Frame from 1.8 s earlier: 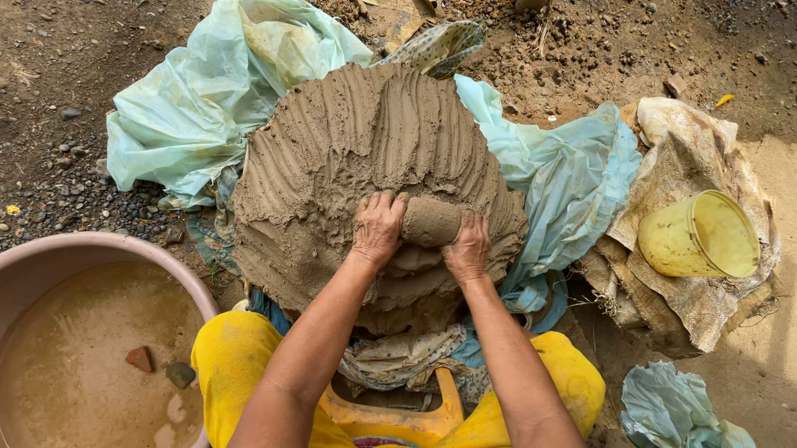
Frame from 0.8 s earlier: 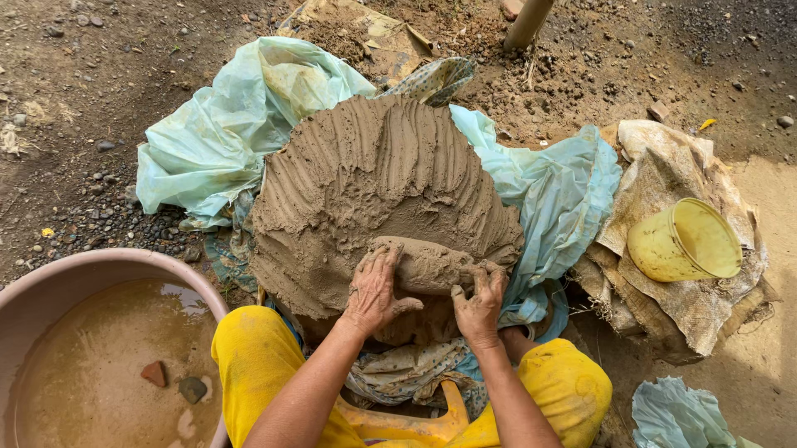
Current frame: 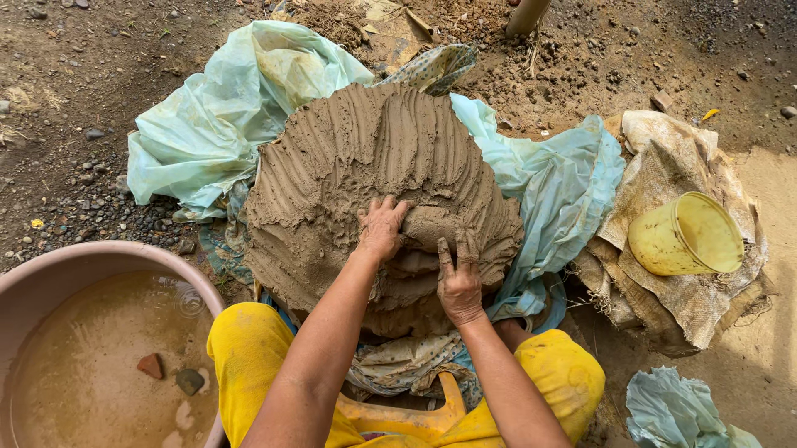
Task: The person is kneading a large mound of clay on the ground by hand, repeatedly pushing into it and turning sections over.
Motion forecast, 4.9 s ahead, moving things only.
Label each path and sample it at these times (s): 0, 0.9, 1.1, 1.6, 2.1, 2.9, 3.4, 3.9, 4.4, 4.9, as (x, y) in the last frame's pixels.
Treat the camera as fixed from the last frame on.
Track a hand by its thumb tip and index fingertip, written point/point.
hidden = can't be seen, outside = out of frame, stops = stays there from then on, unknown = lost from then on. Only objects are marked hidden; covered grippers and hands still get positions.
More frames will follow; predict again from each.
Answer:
kneaded roll of brown clay: (427, 229) (433, 227) (434, 234) (423, 254) (432, 205) (432, 217) (422, 267) (436, 216) (433, 232) (416, 235)
left hand: (397, 229)/(411, 205) (390, 236)/(410, 204) (410, 245)/(411, 195) (421, 272)/(425, 234) (399, 196)/(407, 193) (432, 230)/(414, 192) (417, 292)/(411, 247) (415, 198)/(415, 196) (442, 262)/(409, 216) (434, 269)/(394, 232)
right hand: (452, 264)/(441, 237) (441, 263)/(436, 243) (463, 233)/(476, 215) (427, 288)/(448, 254) (463, 216)/(462, 189) (444, 224)/(465, 208) (426, 301)/(445, 258) (464, 227)/(461, 204) (463, 233)/(470, 207) (449, 234)/(455, 210)

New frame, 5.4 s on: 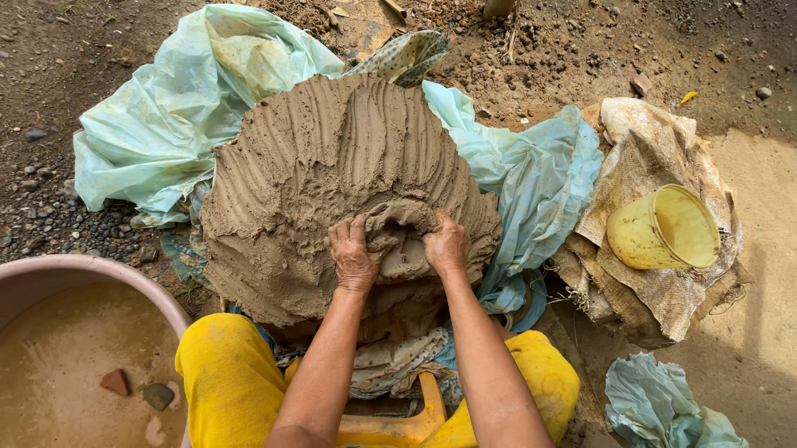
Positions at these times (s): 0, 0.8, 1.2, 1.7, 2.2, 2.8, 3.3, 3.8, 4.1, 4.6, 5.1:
kneaded roll of brown clay: (400, 233) (401, 238) (408, 230) (395, 267) (399, 228) (404, 207) stops
left hand: (382, 239)/(359, 216) (416, 231)/(438, 206) (383, 209)/(375, 189) (396, 311)/(386, 241) (365, 217)/(380, 203) (363, 211)/(378, 196) (372, 197)/(383, 190) stops
right hand: (433, 238)/(439, 211) (404, 281)/(419, 262) (452, 216)/(453, 203) (386, 307)/(414, 245) (419, 245)/(430, 214) (424, 228)/(438, 188) (379, 289)/(386, 268) (374, 314)/(378, 302) (397, 295)/(388, 278) (376, 289)/(384, 266) (392, 288)/(383, 269)

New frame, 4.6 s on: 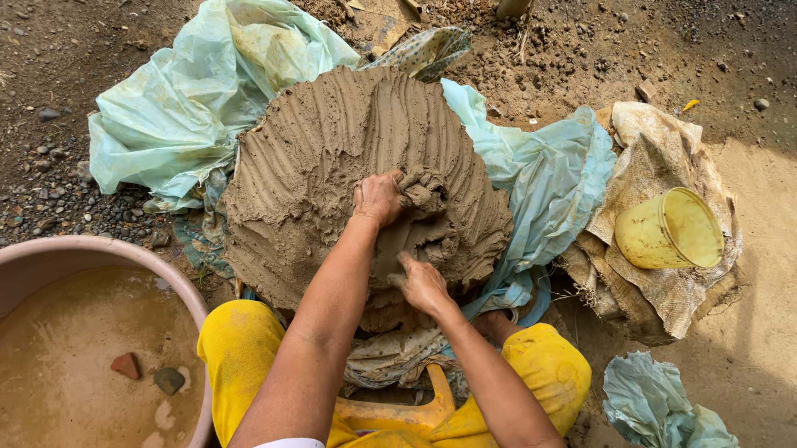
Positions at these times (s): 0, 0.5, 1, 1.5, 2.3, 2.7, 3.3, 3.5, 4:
kneaded roll of brown clay: (420, 195) (421, 194) (421, 195) (423, 194) (406, 262) (407, 224) (418, 222) (414, 265) (415, 216)
left hand: (385, 191)/(397, 184) (388, 190)/(399, 179) (385, 190)/(394, 187) (384, 192)/(396, 186) (389, 285)/(375, 223) (382, 223)/(394, 192) (405, 255)/(395, 205) (405, 290)/(389, 233) (390, 211)/(398, 188)
right hand: (393, 278)/(400, 256) (409, 277)/(400, 258) (386, 326)/(393, 323) (512, 254)/(500, 233) (412, 295)/(440, 242) (435, 248)/(442, 207) (412, 252)/(451, 204) (415, 305)/(451, 250) (444, 238)/(448, 199)

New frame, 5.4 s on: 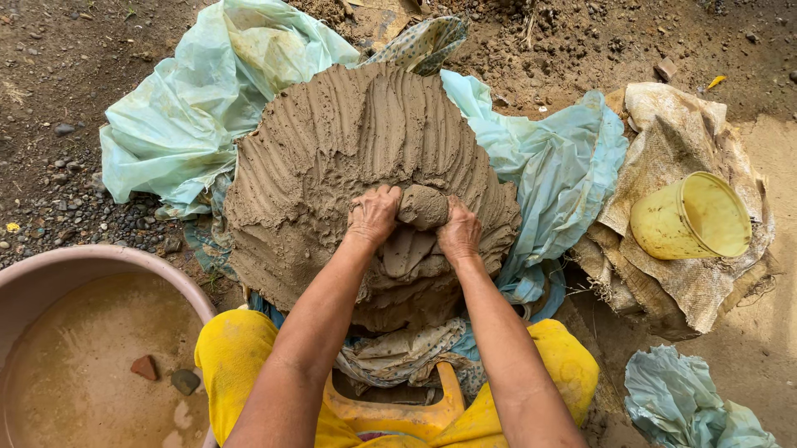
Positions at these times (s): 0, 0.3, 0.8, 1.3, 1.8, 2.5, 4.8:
kneaded roll of brown clay: (421, 208) (420, 221) (413, 264) (426, 200) (412, 277) (423, 213) outside
left hand: (380, 203)/(391, 197) (416, 256)/(396, 206) (395, 281)/(399, 244) (391, 204)/(397, 195) (408, 295)/(386, 232) (395, 220)/(394, 202) outside
right hand: (456, 218)/(451, 192) (431, 240)/(455, 200) (429, 289)/(443, 252) (454, 219)/(456, 191) (420, 302)/(444, 259) (449, 228)/(455, 198) outside

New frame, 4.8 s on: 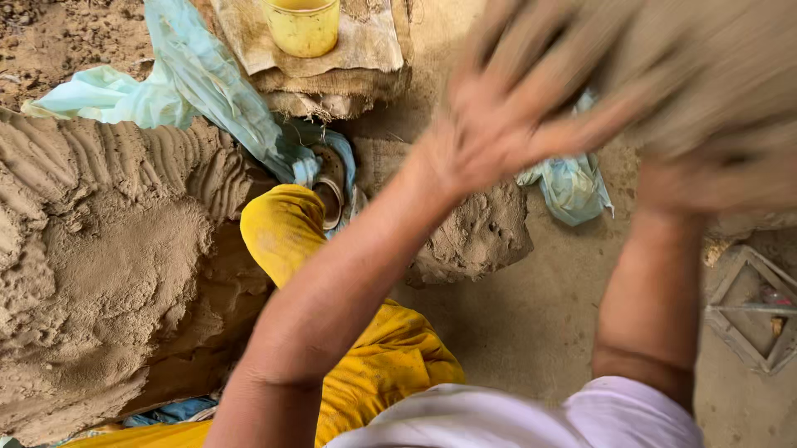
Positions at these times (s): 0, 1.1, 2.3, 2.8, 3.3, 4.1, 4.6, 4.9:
kneaded roll of brown clay: (685, 75) (464, 214) (464, 214) (464, 214) hidden hidden hidden hidden
rough lump of brown clay: hidden hidden hidden hidden hidden (86, 283) (140, 297) (219, 305)
left hand: (544, 87)/(606, 67) (344, 200)/(326, 152) (173, 308)/(139, 295) (141, 316)/(96, 310) outside (35, 292)/(56, 285) (72, 305)/(97, 299) (167, 312)/(194, 312)
right hand: (542, 177)/(553, 160) (535, 229)/(524, 211) (508, 197)/(531, 168) (401, 136)/(394, 118) (32, 283)/(10, 270) (30, 291)/(48, 268) (95, 293)/(99, 283) (161, 317)/(177, 306)

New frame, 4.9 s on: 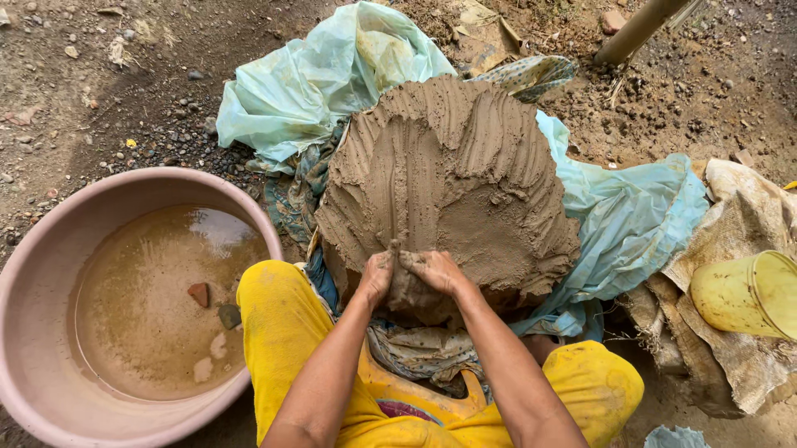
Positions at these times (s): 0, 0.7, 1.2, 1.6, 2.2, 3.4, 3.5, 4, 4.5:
rough lump of brown clay: (410, 284) (465, 235) (469, 249) (469, 259) (468, 260) (378, 210) (371, 206) (396, 214) (397, 216)
small handful of brown clay: hidden hidden hidden hidden hidden (434, 199) (435, 218) (574, 186) hidden
left hand: (395, 249)/(394, 262) (471, 187)/(474, 193) (460, 180)/(454, 171) (463, 299)/(472, 229) (465, 253)/(461, 234) (376, 201)/(367, 189) (369, 196)/(362, 186) (388, 202)/(370, 178) (403, 221)/(362, 180)
right hand: (405, 262)/(408, 260) (463, 251)/(478, 218) (483, 188)/(483, 180) (461, 292)/(484, 233) (485, 273)/(490, 246) (426, 205)/(435, 191) (422, 221)/(431, 216) (539, 248)/(564, 205) (451, 177)/(446, 172)

